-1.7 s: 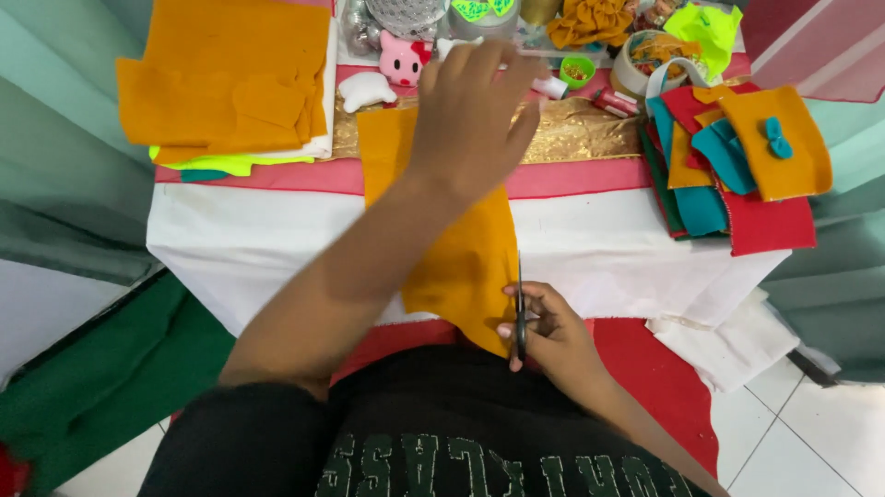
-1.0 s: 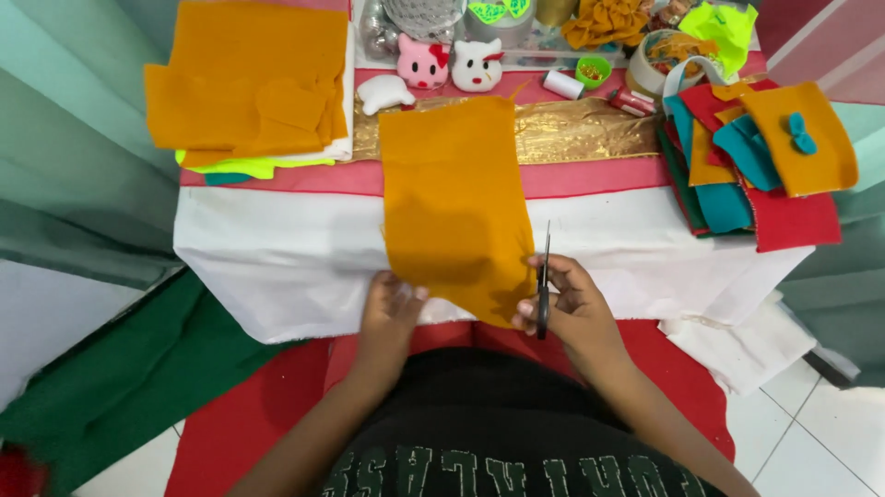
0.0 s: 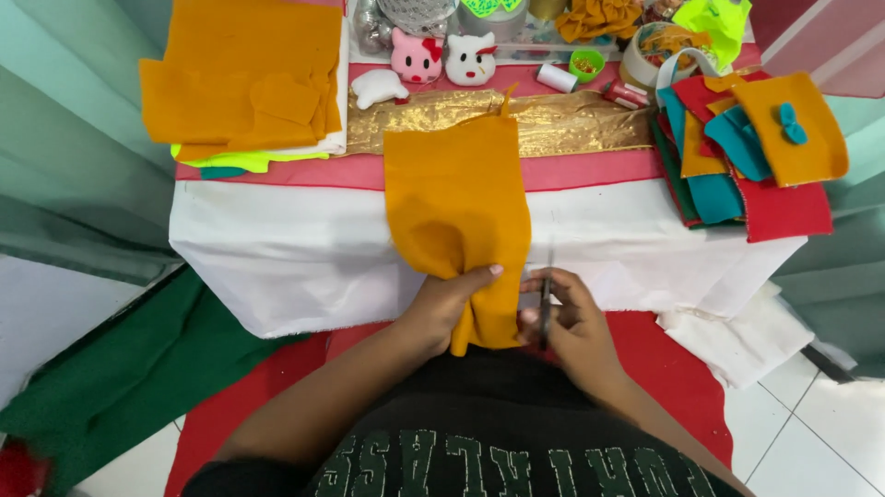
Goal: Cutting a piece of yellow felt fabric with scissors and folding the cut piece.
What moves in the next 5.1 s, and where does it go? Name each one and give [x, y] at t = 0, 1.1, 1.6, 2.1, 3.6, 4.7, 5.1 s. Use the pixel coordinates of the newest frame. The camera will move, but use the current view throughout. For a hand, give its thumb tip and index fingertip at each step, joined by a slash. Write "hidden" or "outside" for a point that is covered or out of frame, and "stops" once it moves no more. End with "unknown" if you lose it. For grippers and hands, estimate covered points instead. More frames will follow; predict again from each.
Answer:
black-handled scissors: [546, 301] [547, 301] [548, 294] [542, 299] [541, 294] [543, 283] [545, 272]
left hand: [510, 264]/[488, 250] [532, 298]/[516, 276] [525, 299]/[509, 271] [522, 297]/[508, 267] [528, 304]/[508, 271] [528, 312]/[516, 279] [529, 316]/[516, 282]
right hand: [522, 312]/[533, 276] [530, 306]/[528, 299] [531, 299]/[528, 293] [526, 303]/[529, 293] [524, 301]/[527, 295] [524, 288]/[530, 282] [524, 273]/[529, 271]

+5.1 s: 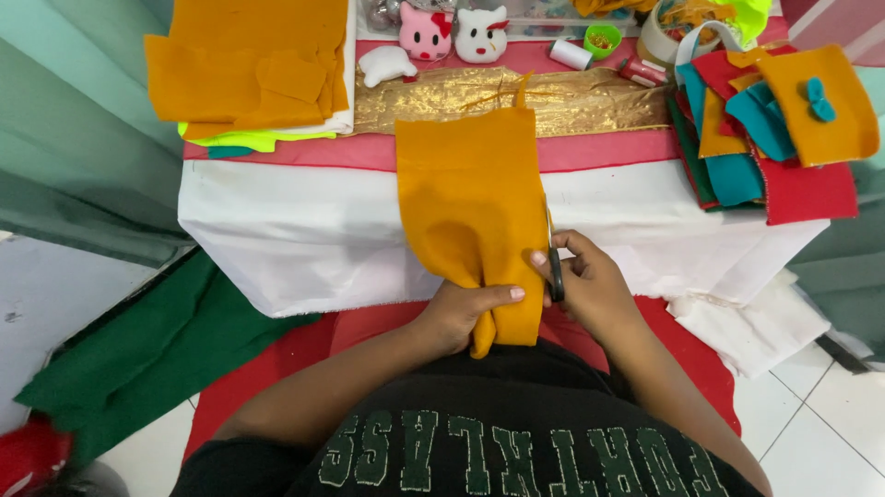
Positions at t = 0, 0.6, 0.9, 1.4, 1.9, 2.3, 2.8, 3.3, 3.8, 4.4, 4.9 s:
yellow felt piece: [473, 215] [473, 216] [472, 217] [473, 218] [470, 219] [472, 226] [470, 226] [468, 228] [468, 223] [480, 239] [489, 233]
black-handled scissors: [553, 254] [552, 250] [551, 251] [549, 250] [551, 245] [553, 244] [552, 245] [556, 247] [604, 194] [589, 228] [605, 218]
left hand: [536, 298]/[524, 265] [528, 298]/[521, 263] [527, 297]/[521, 262] [530, 296]/[519, 263] [523, 305]/[521, 266] [520, 309]/[523, 266] [527, 310]/[529, 268] [519, 311]/[523, 272] [501, 293]/[501, 260] [522, 334]/[507, 294] [423, 287]/[443, 272]
right hand: [532, 256]/[537, 253] [529, 251]/[537, 252] [526, 255]/[536, 250] [528, 254]/[538, 252] [531, 243]/[536, 246] [533, 241]/[538, 245] [528, 245]/[537, 244] [533, 244]/[535, 247] [585, 205]/[590, 172] [533, 238]/[570, 209] [553, 238]/[589, 208]

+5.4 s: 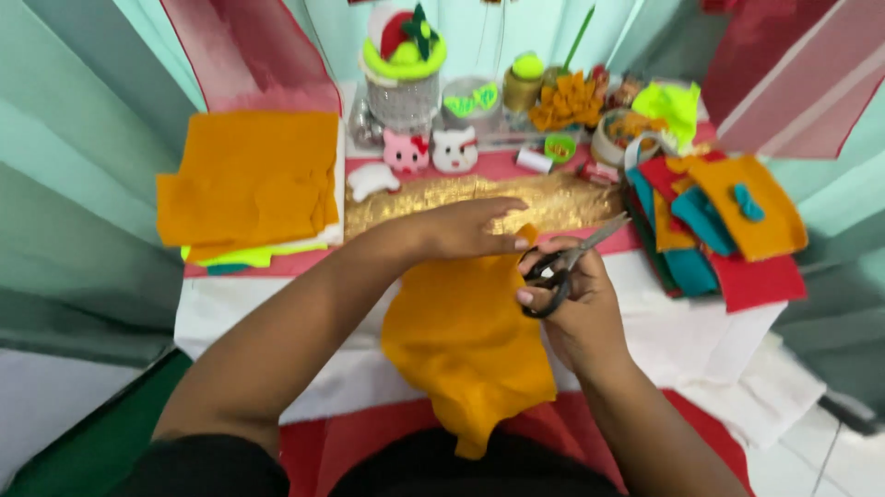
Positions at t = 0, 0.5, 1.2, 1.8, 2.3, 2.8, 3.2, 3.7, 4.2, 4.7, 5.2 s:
yellow felt piece: [467, 331] [484, 246] [451, 237] [456, 244] [454, 245] [458, 249] stops
black-handled scissors: [568, 264] [600, 137] [488, 167] [479, 179] [483, 179] [475, 182] stops
left hand: [521, 242]/[527, 208] [444, 161]/[452, 157] [404, 121]/[412, 121] [417, 133]/[424, 139] [413, 131]/[417, 137] [428, 139]/[427, 142] [426, 143]/[426, 136] [424, 142]/[425, 132] [414, 137]/[418, 133] [413, 138]/[419, 139] [417, 140]/[424, 140]
right hand: [508, 293]/[543, 248] [531, 177]/[574, 115] [470, 191]/[468, 163] [466, 204]/[464, 167] [468, 195]/[464, 173] [463, 199]/[459, 179] [460, 201]/[464, 178] [455, 196]/[458, 171] [454, 198]/[457, 172] [452, 200]/[460, 168] [454, 204]/[451, 144]

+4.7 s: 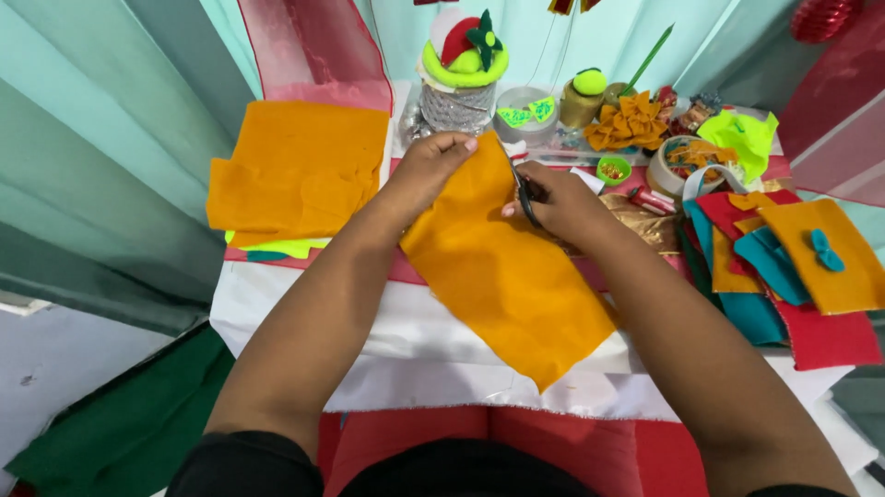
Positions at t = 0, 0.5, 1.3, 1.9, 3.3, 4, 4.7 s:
black-handled scissors: [521, 192] [523, 193] [519, 181] [528, 180] [542, 212] stops
left hand: [468, 144]/[474, 145] [472, 146]/[479, 146] [476, 150]/[480, 145] [469, 146]/[473, 140] [500, 171]/[509, 167] stops
right hand: [500, 211]/[512, 179] [502, 215]/[506, 154] [502, 203]/[505, 146] [506, 193]/[515, 139] [519, 230]/[533, 209] stops

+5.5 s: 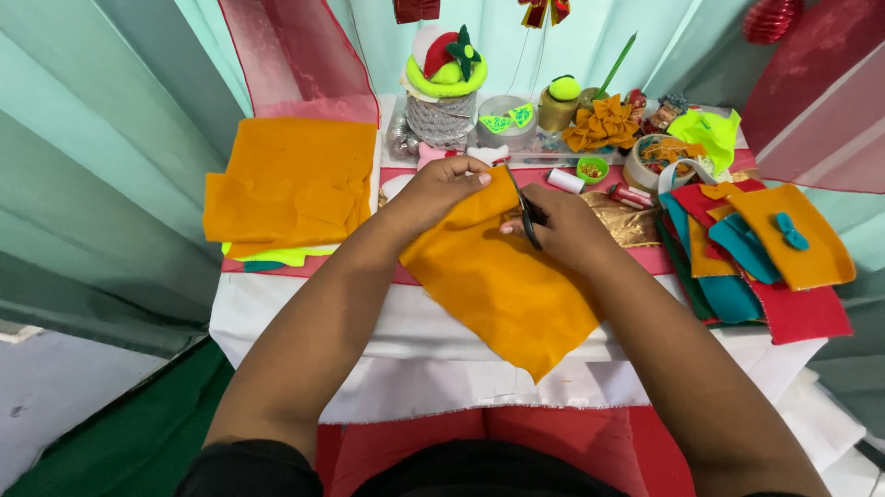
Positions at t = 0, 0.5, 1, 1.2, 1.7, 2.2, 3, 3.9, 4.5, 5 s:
yellow felt piece: [498, 276] [500, 274] [500, 275] [502, 276] [500, 279] [502, 278] [495, 268] [521, 222] [524, 193] [494, 160]
black-handled scissors: [524, 211] [534, 202] [577, 205] [543, 224] [534, 221] [534, 221] [600, 231] [586, 261] stops
left hand: [486, 178]/[494, 174] [483, 177]/[489, 170] [481, 175]/[489, 168] [485, 182]/[495, 172] [486, 189]/[502, 176] [483, 189]/[500, 176] [466, 157]/[473, 141] [389, 104]/[383, 88] [495, 181]/[495, 154] [464, 159]/[462, 128]
right hand: [505, 227]/[518, 208] [510, 214]/[521, 200] [552, 214]/[562, 187] [516, 236]/[524, 216] [511, 237]/[520, 217] [510, 236]/[516, 217] [580, 279]/[588, 206] [584, 142]/[581, 147] [632, 122]/[583, 116] [539, 152]/[545, 126]

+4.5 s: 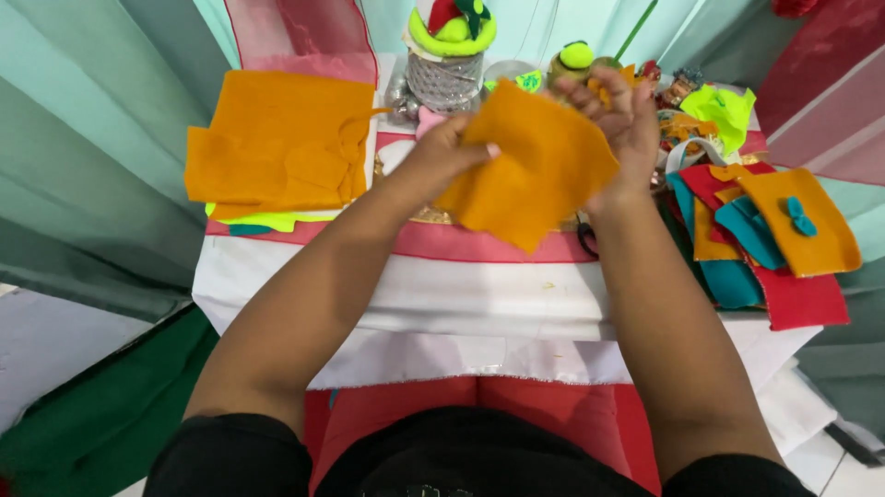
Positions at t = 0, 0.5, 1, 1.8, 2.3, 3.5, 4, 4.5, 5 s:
yellow felt piece: [528, 163] [498, 126] [502, 130] [505, 145] [507, 151] [536, 135] [516, 95] [517, 92] [532, 121]
left hand: [498, 149]/[500, 121] [467, 123]/[466, 89] [483, 127]/[475, 114] [464, 103]/[469, 99] [466, 103]/[463, 98] [489, 161]/[491, 91] [467, 131]/[468, 59] [444, 143]/[464, 57] [459, 166]/[497, 93]
right hand: [651, 88]/[597, 80] [546, 120]/[554, 93] [561, 110]/[565, 89] [559, 113]/[586, 77] [555, 119]/[597, 72] [590, 101]/[624, 70] [556, 127]/[564, 123] [582, 107]/[575, 111] [582, 107]/[575, 93]

